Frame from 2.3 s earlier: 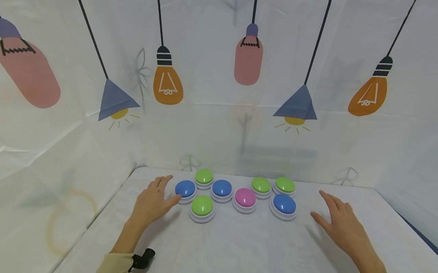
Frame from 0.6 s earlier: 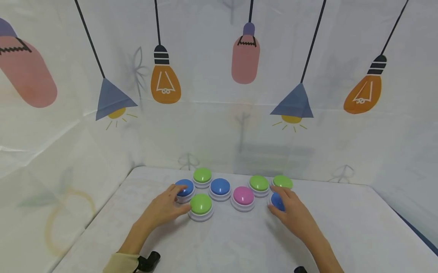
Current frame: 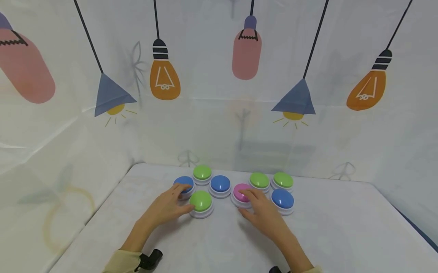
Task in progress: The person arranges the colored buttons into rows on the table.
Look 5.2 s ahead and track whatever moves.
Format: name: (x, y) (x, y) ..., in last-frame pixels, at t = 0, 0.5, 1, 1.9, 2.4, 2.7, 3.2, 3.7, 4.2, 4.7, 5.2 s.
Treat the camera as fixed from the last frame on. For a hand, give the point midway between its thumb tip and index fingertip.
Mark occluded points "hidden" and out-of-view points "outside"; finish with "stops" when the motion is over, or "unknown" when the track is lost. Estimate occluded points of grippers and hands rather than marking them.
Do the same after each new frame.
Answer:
green button with white base: (201, 203) (201, 203) (201, 203) (200, 202) (199, 206) (197, 209) stops
left hand: (192, 199) (194, 201) (196, 204) (196, 206) (196, 209) (194, 212) (191, 215) (192, 213) (193, 210) (196, 204) (210, 191)
right hand: (241, 204) (223, 201) (211, 201) (206, 205) (204, 208) (202, 212) (200, 215) (200, 214) (202, 213) (207, 203) (219, 192)

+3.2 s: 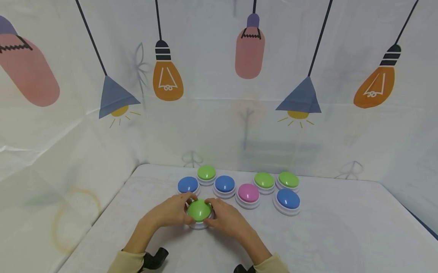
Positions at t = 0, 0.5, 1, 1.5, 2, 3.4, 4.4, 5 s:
left hand: (196, 216) (197, 214) (198, 210) (200, 205) (214, 192) (223, 189) stops
right hand: (205, 216) (205, 215) (206, 214) (212, 203) (223, 193) (228, 188) stops

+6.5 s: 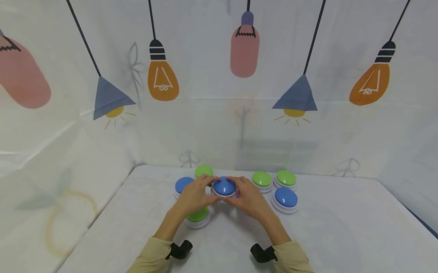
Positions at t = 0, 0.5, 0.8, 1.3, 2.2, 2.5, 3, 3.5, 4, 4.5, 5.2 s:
blue button with white base: (224, 187) (227, 195) (227, 198) (234, 205) (234, 217) stops
left hand: (221, 192) (224, 199) (224, 203) (230, 210) (231, 220) (231, 221) (232, 220) (234, 214) (239, 200) (244, 195) (245, 194)
right hand: (226, 191) (229, 199) (230, 202) (236, 210) (235, 222) (235, 222) (237, 219) (240, 213) (246, 204) (253, 196) (249, 193)

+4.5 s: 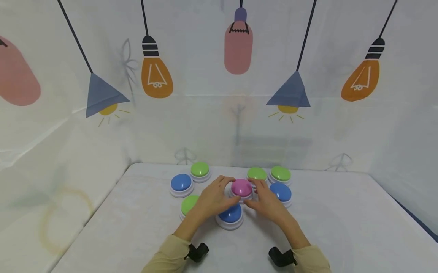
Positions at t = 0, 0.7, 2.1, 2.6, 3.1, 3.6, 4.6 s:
pink button with white base: (241, 190) (240, 188) (241, 187) (240, 188) (241, 186) (241, 184) (251, 193)
left hand: (238, 191) (240, 190) (242, 190) (241, 191) (241, 189) (240, 185) (249, 194)

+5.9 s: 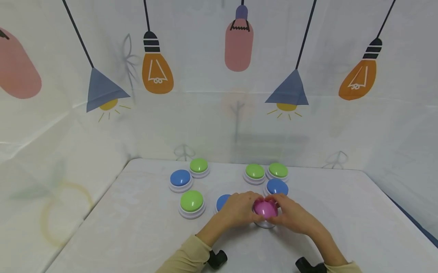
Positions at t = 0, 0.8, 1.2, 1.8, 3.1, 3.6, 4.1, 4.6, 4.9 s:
pink button with white base: (266, 211) (265, 212) (266, 211) (268, 210) (276, 204) stops
left hand: (265, 212) (265, 214) (264, 213) (267, 210) (276, 188) stops
right hand: (268, 214) (267, 215) (267, 215) (267, 213) (287, 188) (284, 189) (279, 190) stops

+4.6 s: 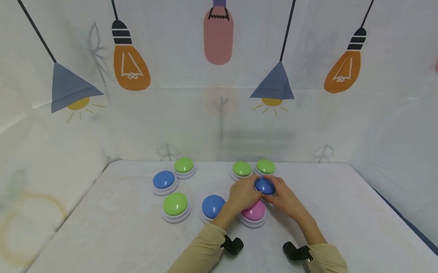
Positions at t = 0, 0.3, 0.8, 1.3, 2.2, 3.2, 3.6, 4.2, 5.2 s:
blue button with white base: (265, 187) (265, 186) (266, 187) (271, 187) (288, 193) (294, 212) stops
left hand: (262, 187) (263, 187) (263, 187) (267, 188) (285, 195) (292, 216) (292, 216) (288, 208) (265, 188)
right hand: (265, 188) (267, 188) (266, 188) (271, 189) (288, 197) (297, 215) (296, 214) (291, 206) (274, 182)

